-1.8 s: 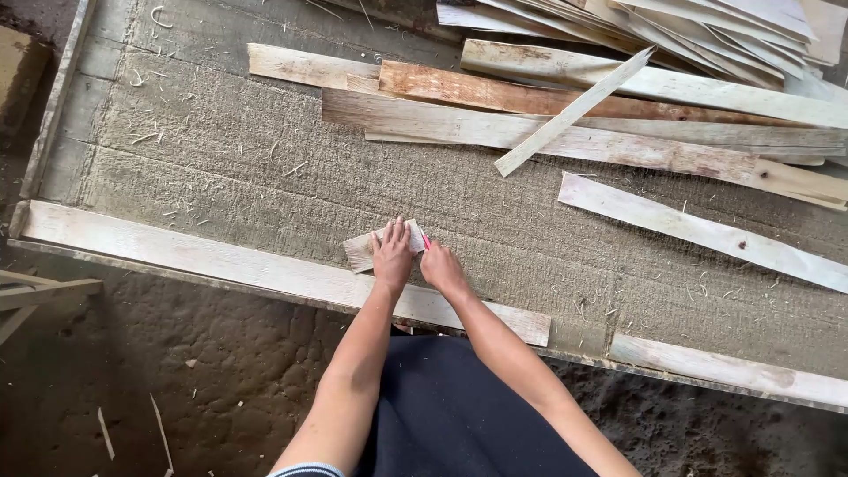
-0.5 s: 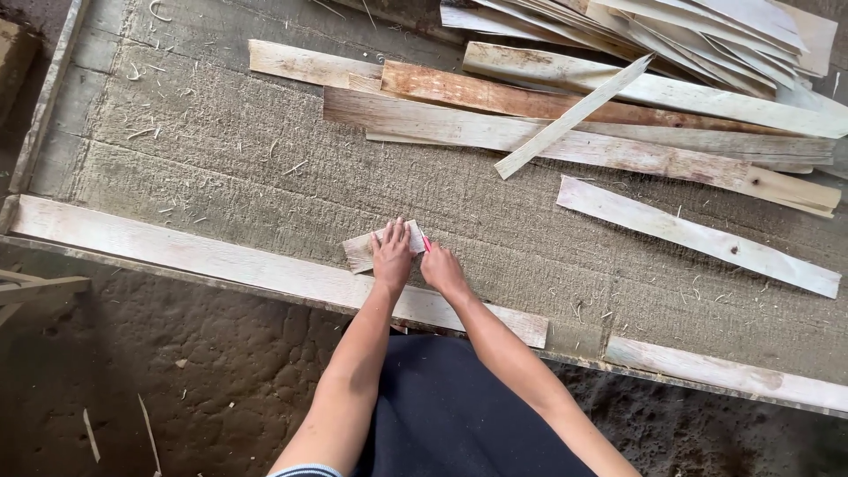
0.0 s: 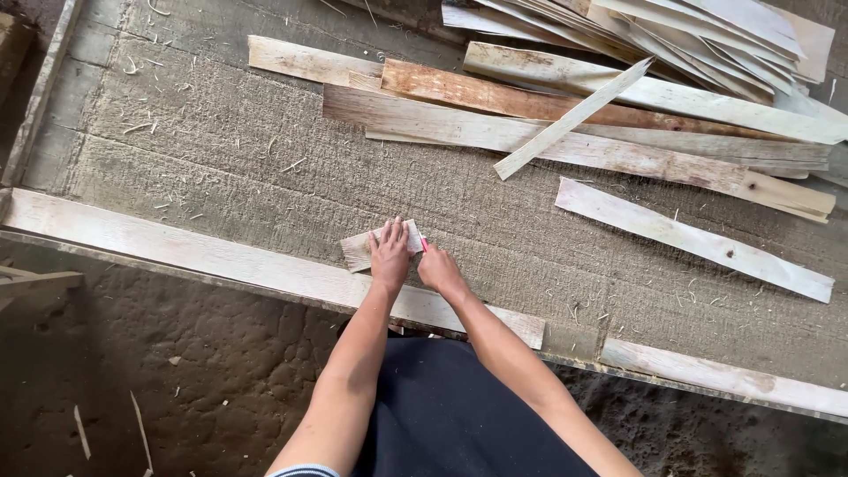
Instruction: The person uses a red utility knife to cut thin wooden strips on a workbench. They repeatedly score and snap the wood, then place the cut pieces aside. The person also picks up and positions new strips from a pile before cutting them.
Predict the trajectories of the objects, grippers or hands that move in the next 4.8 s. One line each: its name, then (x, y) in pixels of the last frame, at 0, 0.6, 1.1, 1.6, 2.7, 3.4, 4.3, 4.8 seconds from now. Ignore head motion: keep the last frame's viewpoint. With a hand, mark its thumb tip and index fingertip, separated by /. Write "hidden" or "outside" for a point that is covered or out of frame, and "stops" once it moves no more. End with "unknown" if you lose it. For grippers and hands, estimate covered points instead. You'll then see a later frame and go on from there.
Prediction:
red utility knife: (424, 245) (431, 265) (436, 255) (427, 244) (424, 242) (425, 243) (427, 248) (430, 270)
right hand: (423, 257)/(427, 260) (434, 278)/(435, 282) (433, 268)/(434, 274) (423, 257)/(429, 261) (421, 256)/(425, 259) (423, 255)/(427, 259) (426, 259)/(429, 262) (433, 278)/(433, 285)

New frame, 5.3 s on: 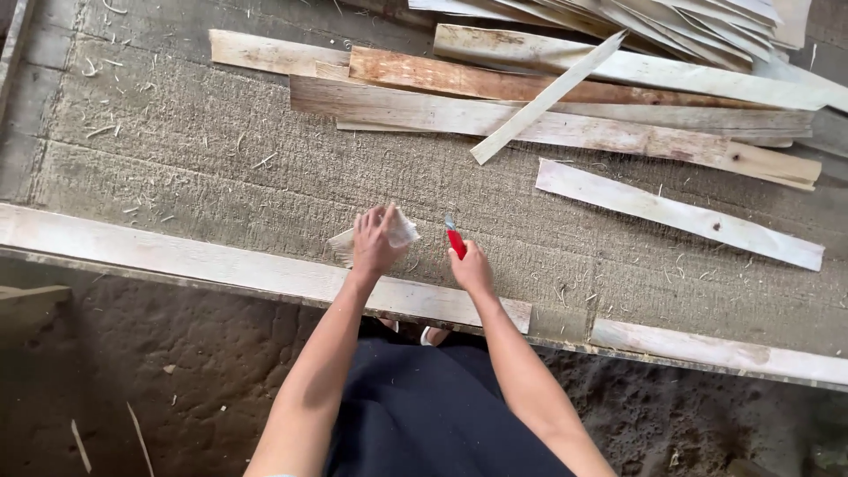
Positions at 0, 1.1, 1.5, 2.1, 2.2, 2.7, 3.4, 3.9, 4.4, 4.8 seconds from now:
red utility knife: (456, 241) (484, 261) stops
short wood veneer piece with a knot: (375, 235) (419, 224) (425, 222) (420, 204) (420, 204) (431, 211) (431, 228) (423, 230) (423, 233) (424, 237)
left hand: (407, 247)/(392, 204) (444, 255)/(461, 199) (448, 254)/(467, 200) (446, 233)/(459, 176) (446, 232)/(461, 176) (450, 240)/(469, 184) (441, 228)/(446, 211) (451, 233)/(453, 210) (456, 239)/(455, 217) (452, 243)/(451, 224)
right hand: (448, 252)/(459, 247) (464, 228)/(460, 233) (467, 224)/(464, 225) (470, 221)/(467, 224) (471, 220)/(468, 225) (481, 210)/(471, 214) (463, 215)/(462, 213) (468, 216)/(461, 220) stops

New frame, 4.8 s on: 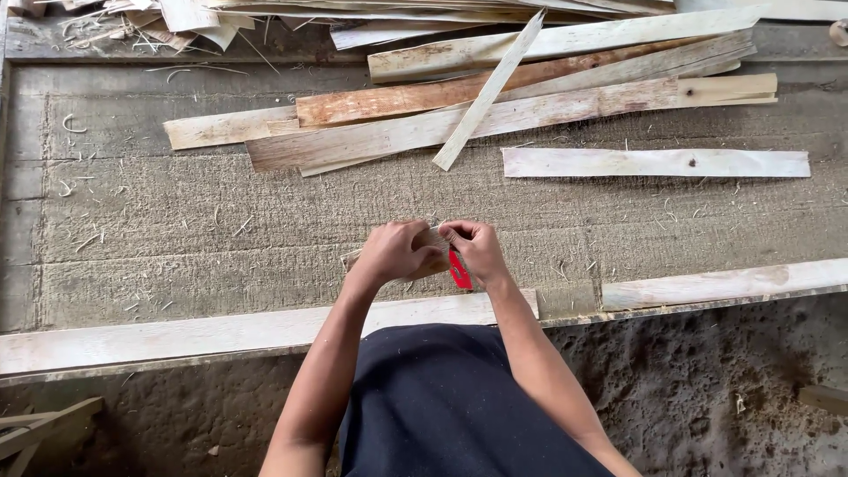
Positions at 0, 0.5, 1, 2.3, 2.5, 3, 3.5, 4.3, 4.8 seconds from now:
short wood veneer piece with a knot: (403, 254) (407, 256) (400, 253) (395, 249) (396, 250) (400, 248) (404, 256) (489, 264) (563, 294)
left hand: (431, 252)/(426, 235) (434, 253)/(429, 235) (428, 249)/(423, 230) (423, 242)/(417, 225) (424, 244)/(420, 226) (413, 235)/(406, 221) (384, 243)/(375, 226) (455, 253)/(452, 261) (526, 298)/(522, 291)
right hand: (438, 223)/(438, 228) (452, 216)/(446, 221) (439, 229)/(436, 238) (435, 231)/(434, 240) (434, 232)/(436, 241) (460, 234)/(455, 231) (458, 91)/(445, 71) (527, 270)/(531, 260) (603, 293)/(604, 282)

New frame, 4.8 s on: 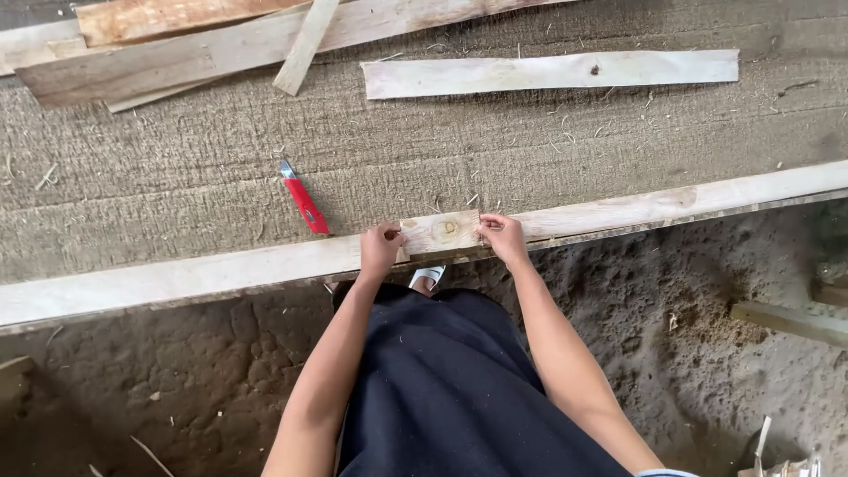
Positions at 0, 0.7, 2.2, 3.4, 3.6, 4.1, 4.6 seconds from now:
red utility knife: (303, 199) (303, 199) (303, 199) (221, 170) (205, 167) (209, 171) (225, 201)
short wood veneer piece with a knot: (440, 232) (446, 237) (294, 205) (189, 195) stops
left hand: (403, 238)/(400, 230) (407, 245)/(407, 230) (317, 227)/(286, 181) (222, 197)/(203, 162) stops
right hand: (478, 228)/(482, 216) (490, 234)/(486, 227) (367, 201)/(371, 196) (218, 188)/(237, 188) (203, 188)/(223, 188) (206, 192)/(225, 191) (222, 219)/(240, 220)

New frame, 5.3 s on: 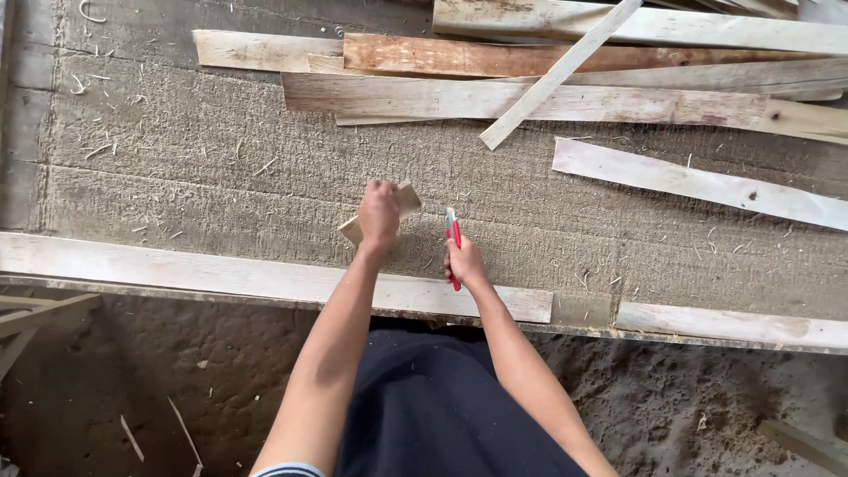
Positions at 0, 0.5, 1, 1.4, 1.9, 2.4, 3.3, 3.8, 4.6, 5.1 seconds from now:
red utility knife: (454, 244) (467, 247) (439, 209) (426, 194) (424, 196) (428, 229) (429, 217) stops
short wood veneer piece with a knot: (380, 215) (383, 200) (380, 201) (381, 202) (381, 201) (380, 201) (391, 212) (426, 231) (556, 281) (594, 294)
left hand: (394, 198)/(395, 193) (374, 218)/(351, 191) (411, 216)/(404, 187) (406, 218)/(404, 185) (407, 219)/(405, 185) (403, 215)/(402, 182) (419, 223)/(403, 185) (446, 252)/(446, 208) (523, 262)/(522, 258) (561, 277)/(562, 276)
right hand: (449, 239)/(444, 246) (463, 243)/(462, 245) (435, 222)/(437, 224) (425, 211)/(429, 207) (420, 213)/(424, 212) (426, 247)/(430, 244) (431, 210)/(430, 205) (455, 231)/(458, 228) (591, 290)/(589, 288) (616, 298)/(611, 296)

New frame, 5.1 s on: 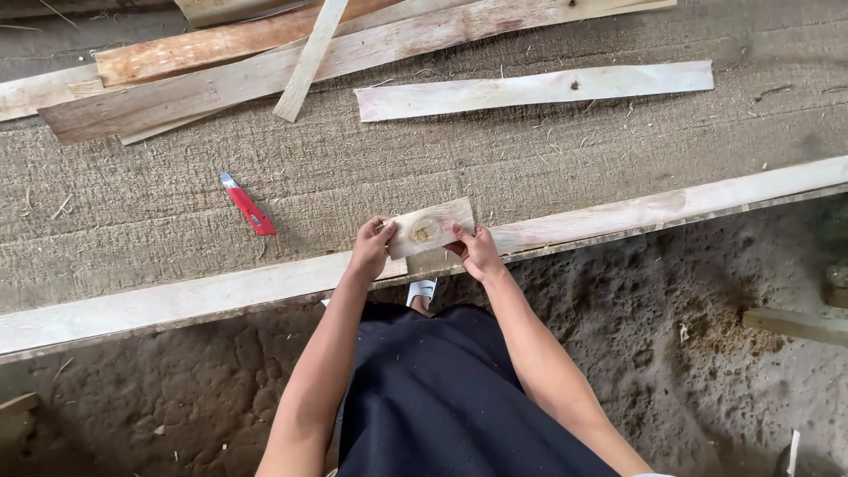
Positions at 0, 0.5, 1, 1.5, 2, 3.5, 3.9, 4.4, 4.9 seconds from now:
short wood veneer piece with a knot: (431, 228) (441, 219) (453, 248) (441, 254) stops
left hand: (393, 221)/(395, 220) (430, 246)/(419, 235) (395, 260)/(399, 242) (414, 273)/(413, 244) (414, 275)/(413, 246) (411, 270)/(405, 241) (353, 267)/(359, 255) (279, 236)/(261, 231) (285, 218)/(263, 216)
right hand: (452, 224)/(452, 225) (444, 235)/(446, 223) (465, 237)/(454, 234) (451, 242)/(445, 235) (480, 251)/(477, 245) (487, 252)/(483, 229) (487, 235)/(486, 231) (466, 242)/(463, 240) (419, 256)/(421, 253)

